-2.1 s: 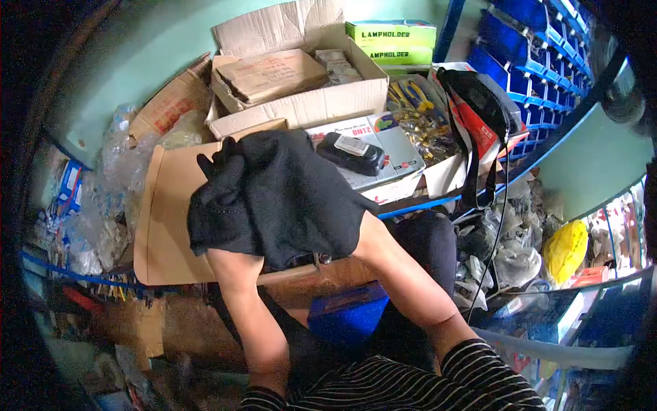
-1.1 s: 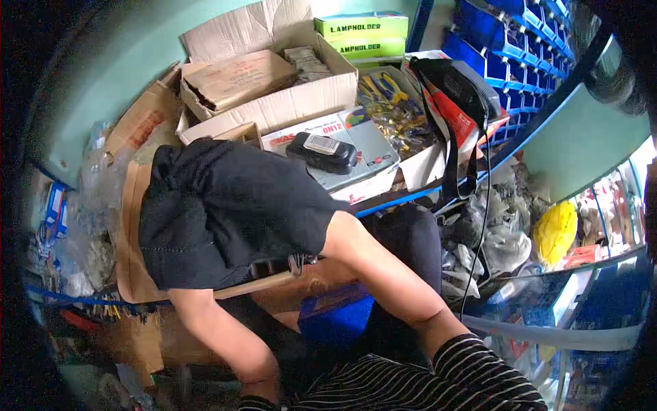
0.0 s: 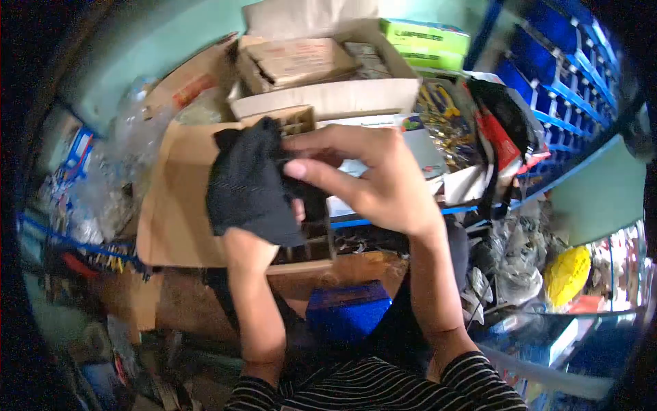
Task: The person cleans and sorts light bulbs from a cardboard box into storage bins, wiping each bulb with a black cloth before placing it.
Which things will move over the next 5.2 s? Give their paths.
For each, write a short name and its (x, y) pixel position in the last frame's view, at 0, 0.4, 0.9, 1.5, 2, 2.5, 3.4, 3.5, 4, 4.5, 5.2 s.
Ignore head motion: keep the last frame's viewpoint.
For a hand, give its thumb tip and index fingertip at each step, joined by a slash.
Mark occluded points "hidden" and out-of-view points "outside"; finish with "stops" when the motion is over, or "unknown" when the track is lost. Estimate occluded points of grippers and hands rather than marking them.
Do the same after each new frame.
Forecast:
black cloth: (257, 185) (219, 187) (105, 267) (142, 215) (124, 229) (163, 204) (225, 214) (233, 217) (239, 209) (241, 206) (219, 207)
small clear light bulb: hidden hidden hidden hidden hidden (222, 160) (276, 152) (280, 154) (270, 157) (266, 168) (245, 153)
left hand: (275, 184)/(263, 145) (187, 166)/(168, 141) (127, 209)/(112, 198) (141, 195)/(130, 183) (107, 195)/(110, 193) (173, 159)/(167, 151) (250, 175)/(235, 141) (255, 185)/(244, 148) (276, 179)/(260, 156) (272, 180)/(254, 157) (253, 164)/(241, 124)
right hand: (297, 173)/(298, 150) (453, 115)/(456, 112) (427, 111)/(430, 103) (251, 127)/(253, 119) (246, 127)/(254, 118) (244, 157)/(246, 138) (261, 172)/(264, 142) (268, 174)/(266, 148) (262, 164)/(270, 156) (274, 178)/(252, 159) (250, 188)/(266, 150)

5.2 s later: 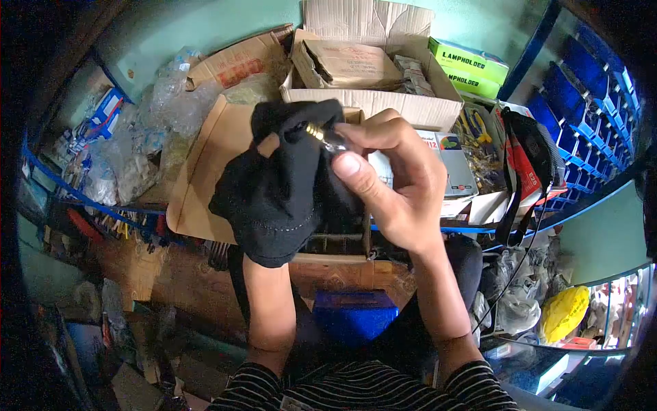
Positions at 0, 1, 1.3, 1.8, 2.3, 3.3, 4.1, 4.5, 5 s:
black cloth: (282, 185) (284, 174) (300, 185) (307, 191) (306, 190) (191, 179) hidden hidden hidden
small clear light bulb: hidden hidden hidden hidden hidden hidden hidden (302, 124) (331, 136)
left hand: (325, 151)/(321, 111) (323, 136)/(315, 111) (337, 146)/(329, 123) (344, 143)/(329, 131) (350, 163)/(318, 136) (226, 138)/(196, 123) unknown
right hand: (328, 172)/(347, 141) (348, 140)/(344, 101) (349, 138)/(340, 114) (352, 135)/(372, 151) (344, 155)/(360, 152) (396, 143)/(393, 133) (297, 230)/(289, 218) (313, 120)/(311, 111) (325, 149)/(329, 129)

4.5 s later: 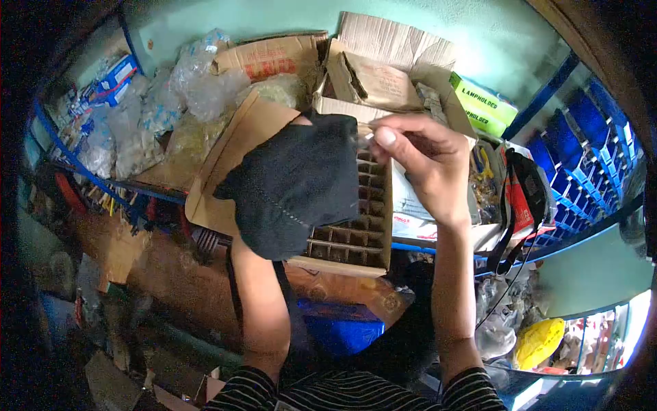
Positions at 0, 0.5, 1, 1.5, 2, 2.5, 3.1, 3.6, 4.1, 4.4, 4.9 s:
black cloth: hidden hidden (321, 193) (324, 193) (339, 200) (331, 179) (327, 180) (344, 201) (355, 208) (354, 202) (325, 197)
small clear light bulb: (366, 139) (391, 157) (386, 164) (380, 171) (385, 161) (374, 147) (337, 118) (409, 156) (413, 157) (415, 157) (405, 154)
right hand: (381, 138)/(375, 128) (386, 168)/(388, 149) (383, 173)/(379, 170) (372, 184)/(384, 163) (392, 168)/(389, 153) (379, 170)/(387, 138) (415, 151)/(417, 135) (424, 161)/(423, 149) (414, 166)/(420, 168) (440, 159)/(439, 162) (414, 166)/(403, 164)

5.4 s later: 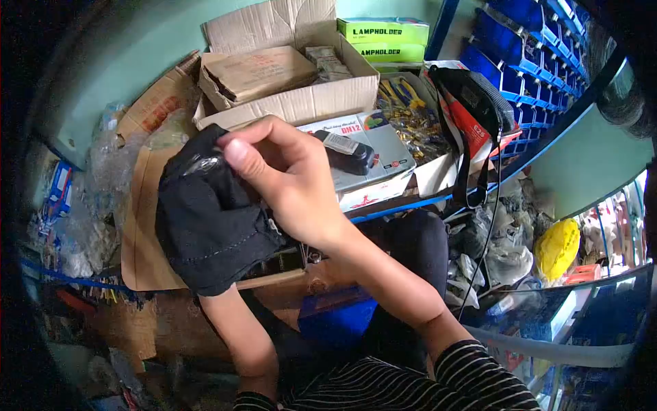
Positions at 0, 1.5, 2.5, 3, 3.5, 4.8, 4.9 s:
black cloth: (214, 214) (175, 221) (133, 250) (169, 243) (190, 236) (181, 229) (187, 228)
small clear light bulb: (206, 164) (404, 82) hidden hidden hidden hidden hidden
small clear light bulb: hidden hidden hidden (191, 186) (213, 171) (172, 156) (184, 157)
left hand: (247, 155)/(236, 149) (170, 196)/(165, 180) (140, 218)/(136, 202) (162, 205)/(159, 188) (194, 195)/(188, 177) (198, 182)/(190, 165) (200, 180)/(192, 164)
right hand: (221, 160)/(224, 155) (409, 91)/(414, 91) (258, 275)/(248, 265) (199, 176)/(201, 160) (208, 182)/(222, 164) (203, 195)/(194, 163) (200, 184)/(198, 138)

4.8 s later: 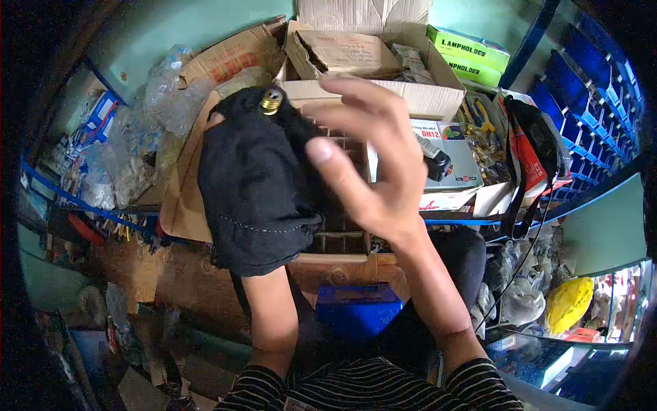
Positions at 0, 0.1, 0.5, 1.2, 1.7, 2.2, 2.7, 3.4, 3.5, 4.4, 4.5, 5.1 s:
black cloth: (259, 183) (266, 184) (267, 183) (289, 197) (280, 182) (224, 183) (190, 175) (184, 186) (194, 183) (279, 176) (277, 170) (270, 187)
small clear light bulb: (271, 103) (285, 109) (307, 129) hidden hidden (477, 131) hidden hidden hidden hidden hidden hidden
left hand: (295, 138)/(288, 119) (297, 137)/(290, 118) (295, 138)/(288, 119) (322, 150)/(319, 123) (317, 142)/(305, 121) (220, 161)/(213, 128) (200, 155)/(188, 127) (198, 145)/(186, 119) (209, 149)/(197, 122) (299, 169)/(293, 137) (299, 167)/(294, 135) (269, 155)/(260, 126)
right hand: (312, 153)/(315, 115) (322, 139)/(331, 92) (328, 137)/(332, 120) (337, 124)/(351, 145) (330, 127)/(336, 125) (481, 141)/(482, 133) (451, 116)/(449, 108) (298, 121)/(296, 112) (294, 113)/(292, 103) (322, 155)/(325, 144) (320, 153)/(325, 141) (327, 130)/(322, 124)

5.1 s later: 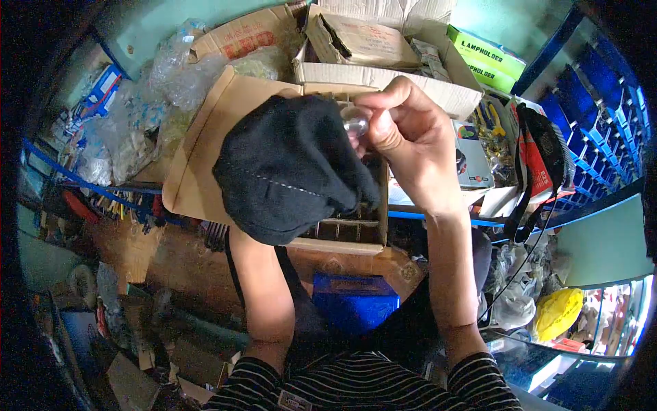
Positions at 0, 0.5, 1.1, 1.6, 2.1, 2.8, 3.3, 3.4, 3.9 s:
black cloth: (289, 167) (290, 171) (273, 158) (291, 170) (286, 166) (292, 161) (203, 162) (195, 162) (185, 161)
small clear light bulb: (355, 120) (359, 116) (317, 99) (364, 104) (356, 100) (340, 121) (490, 132) (489, 135) hidden
left hand: (291, 133)/(284, 102) (302, 138)/(298, 107) (297, 138)/(291, 108) (305, 146)/(299, 118) (315, 142)/(312, 114) (305, 144)/(301, 119) (213, 136)/(204, 116) (204, 136)/(195, 118) (205, 136)/(196, 120)
right hand: (371, 112)/(361, 105) (356, 127)/(369, 114) (330, 133)/(336, 104) (359, 120)/(358, 86) (372, 105)/(373, 89) (365, 136)/(368, 111) (503, 136)/(504, 129) (502, 139)/(504, 132) (332, 160)/(325, 147)

